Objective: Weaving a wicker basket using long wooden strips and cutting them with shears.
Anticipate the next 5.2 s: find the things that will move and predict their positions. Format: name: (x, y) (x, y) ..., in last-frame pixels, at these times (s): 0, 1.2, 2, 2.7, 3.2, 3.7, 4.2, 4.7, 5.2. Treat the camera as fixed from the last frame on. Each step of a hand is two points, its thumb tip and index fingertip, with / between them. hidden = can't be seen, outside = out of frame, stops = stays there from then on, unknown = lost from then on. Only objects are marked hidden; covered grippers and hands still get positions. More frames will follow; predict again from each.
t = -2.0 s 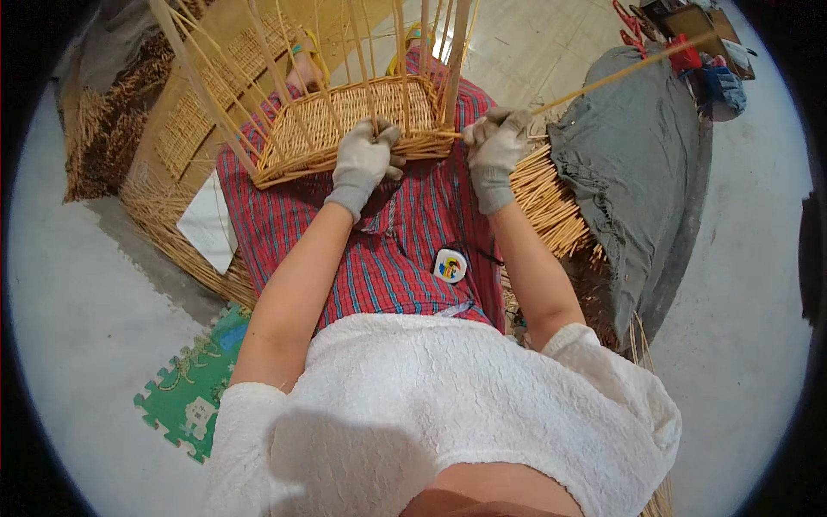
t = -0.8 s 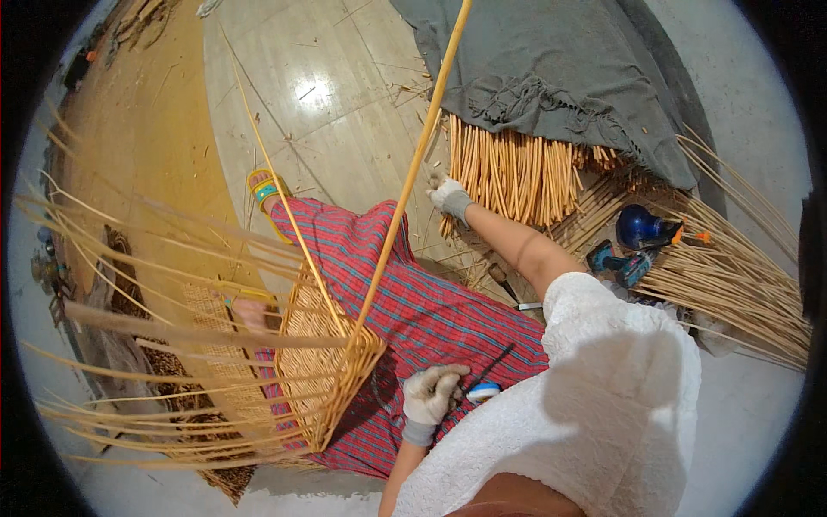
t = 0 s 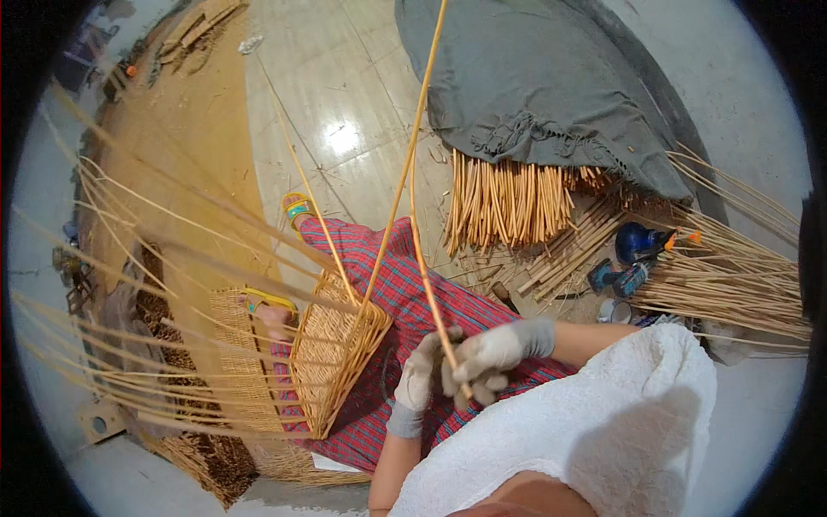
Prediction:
long wicker strip: (424, 265) (323, 288) (366, 230) (347, 236) (344, 245) (354, 265) (345, 264) (366, 253) (371, 258)
left hand: (424, 351)/(450, 336) (380, 404)/(400, 402) (414, 355)/(430, 363) (422, 363)/(423, 370) (424, 358)/(426, 368) stops
right hand: (452, 372)/(454, 391) (406, 343)/(397, 338) (490, 219)/(497, 212) (471, 210)/(488, 200) (469, 210)/(486, 205) (471, 203)/(464, 207) (454, 211)/(467, 213) (464, 219)/(471, 221) (483, 208)/(482, 216)

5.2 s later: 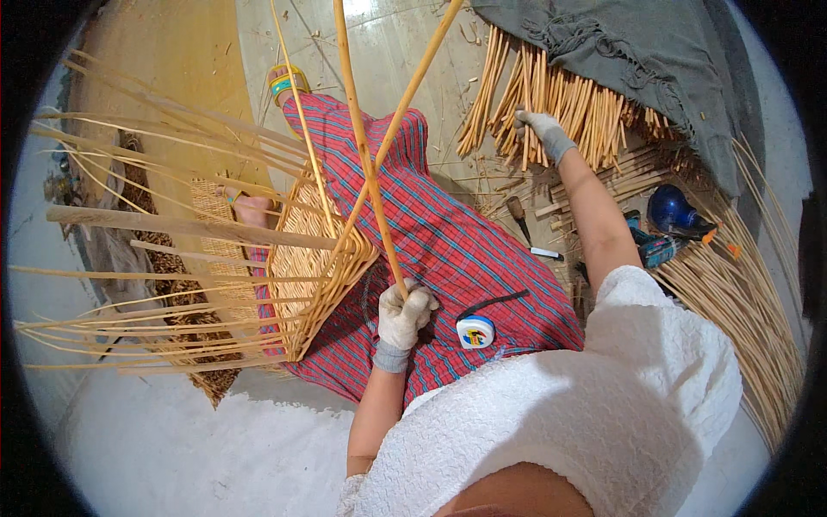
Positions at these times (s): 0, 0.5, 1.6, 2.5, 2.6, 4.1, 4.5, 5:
long wicker strip: (366, 155) (355, 146) (381, 136) (524, 146) (577, 158) (513, 35) (509, 33) (508, 30)
bundle of long wicker strips: hidden hidden hidden (555, 89) (562, 86) (538, 69) stops
left hand: (421, 292)/(421, 297) (418, 293)/(418, 299) (426, 296)/(429, 304) (459, 296)/(451, 293) (476, 287)/(468, 277) (549, 150)/(518, 125) (549, 136)/(513, 111) (545, 128)/(518, 120)
right hand: (518, 107)/(513, 114) (496, 112)/(507, 113) (498, 115)/(511, 120) (539, 104)/(532, 109) (546, 107)/(540, 113) unknown

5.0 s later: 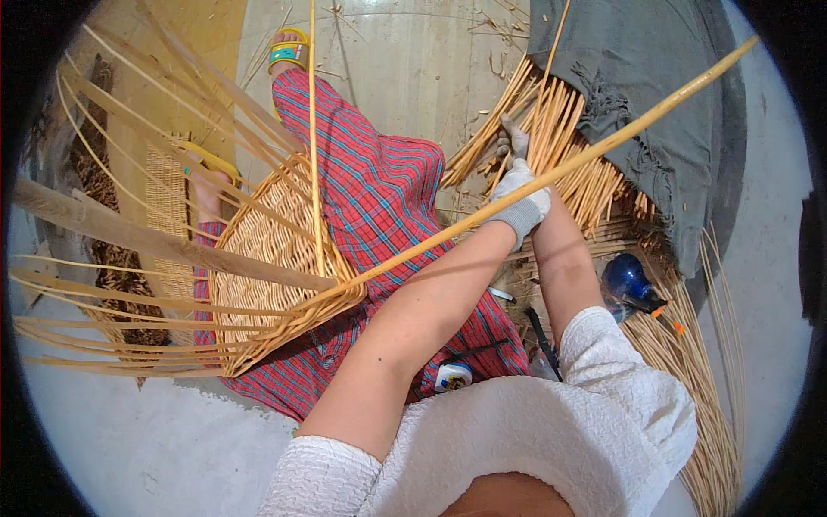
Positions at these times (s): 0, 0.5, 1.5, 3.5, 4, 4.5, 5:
bundle of long wicker strips: (554, 123) (557, 126) (560, 128) (292, 203) (226, 141) (148, 57) hidden
grey fringed cloth: (640, 97) (640, 97) (640, 97) (667, 111) (660, 98) (672, 111) (667, 84)
left hand: (546, 187)/(520, 168) (548, 193)/(514, 169) (562, 198)/(524, 168) outside unknown

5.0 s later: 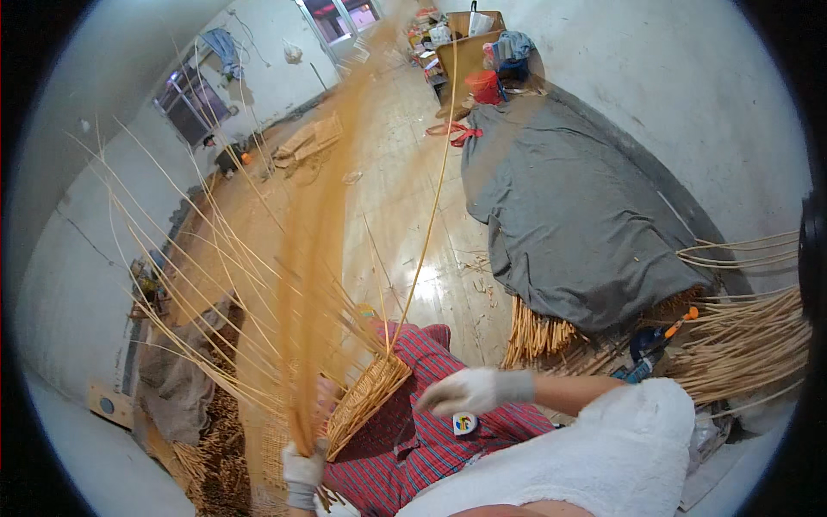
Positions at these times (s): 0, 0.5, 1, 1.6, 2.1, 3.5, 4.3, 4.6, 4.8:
bundle of long wicker strips: (310, 246) (466, 403) (449, 413) (446, 434) stops
long wicker strip: hidden hidden hidden (390, 368) (361, 357) (389, 344) (425, 269) (346, 322) (348, 326)
left hand: (313, 447)/(308, 452) (372, 500)/(359, 497) (367, 478)/(368, 479) (359, 448)/(358, 444) (354, 437)/(342, 432) (374, 396)/(380, 399) (379, 365)/(393, 368) (388, 369)/(396, 373) (389, 368)/(395, 375)
right hand: (440, 414)/(430, 409) (408, 448)/(412, 438) (421, 450)/(410, 445) (379, 411)/(371, 409) (377, 356)/(379, 348) (393, 350)/(385, 339) (420, 325)/(431, 314) (361, 332)/(341, 313) (354, 324)/(341, 307)

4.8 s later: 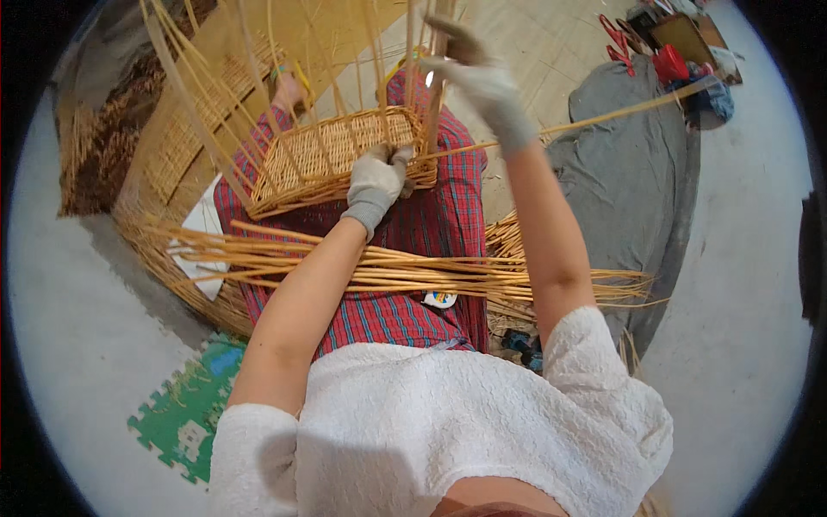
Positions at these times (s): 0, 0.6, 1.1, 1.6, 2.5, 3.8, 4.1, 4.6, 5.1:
white and blue tape measure: (441, 299) (430, 279) (419, 258) (366, 225) outside outside outside outside outside
bundle of long wicker strips: (401, 273) (405, 268) (390, 251) stops
long wicker strip: (437, 71) (538, 82) stops
left hand: (404, 147)/(397, 157) (387, 264)/(372, 261) (375, 257)/(378, 233) (358, 224)/(360, 214) (155, 8)/outside (163, 9)/(171, 3) outside outside (164, 9)/outside
right hand: (434, 72)/(439, 40) (436, 309)/(410, 299) (420, 276)/(415, 244) (372, 227)/(359, 194) outside outside outside outside outside

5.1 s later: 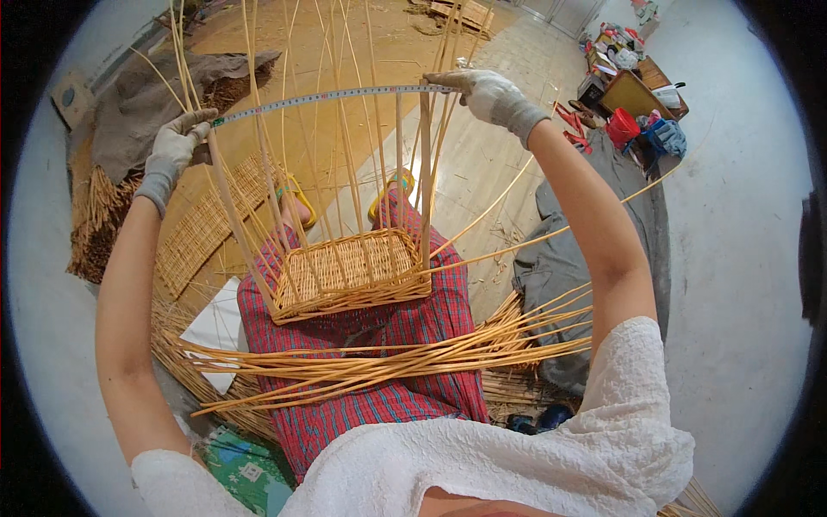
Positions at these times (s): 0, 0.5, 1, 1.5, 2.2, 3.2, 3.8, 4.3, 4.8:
white and blue tape measure: (461, 88) (445, 89) (449, 125) (451, 385) stops
long wicker strip: (494, 204) (494, 204) (494, 204) (485, 193) (429, 188) (420, 158) hidden hidden hidden
long wicker strip: hidden hidden hidden hidden hidden hidden (385, 343) (350, 333) (391, 291)
left hand: (204, 124)/(213, 114) (198, 128)/(207, 119) (185, 123)/(181, 117) (397, 296)/(407, 256) (414, 295)/(416, 246) (404, 144)/(414, 150) (351, 347)/(351, 333) (323, 339)/(320, 340) (235, 324)/(228, 316)
right hand: (472, 96)/(430, 78) (461, 92)/(420, 76) (440, 124)/(413, 94) (430, 276)/(421, 259) (433, 302)/(432, 295) (410, 254)/(425, 244) (419, 242)/(433, 243) (367, 357)/(362, 344) (435, 267)/(425, 269)

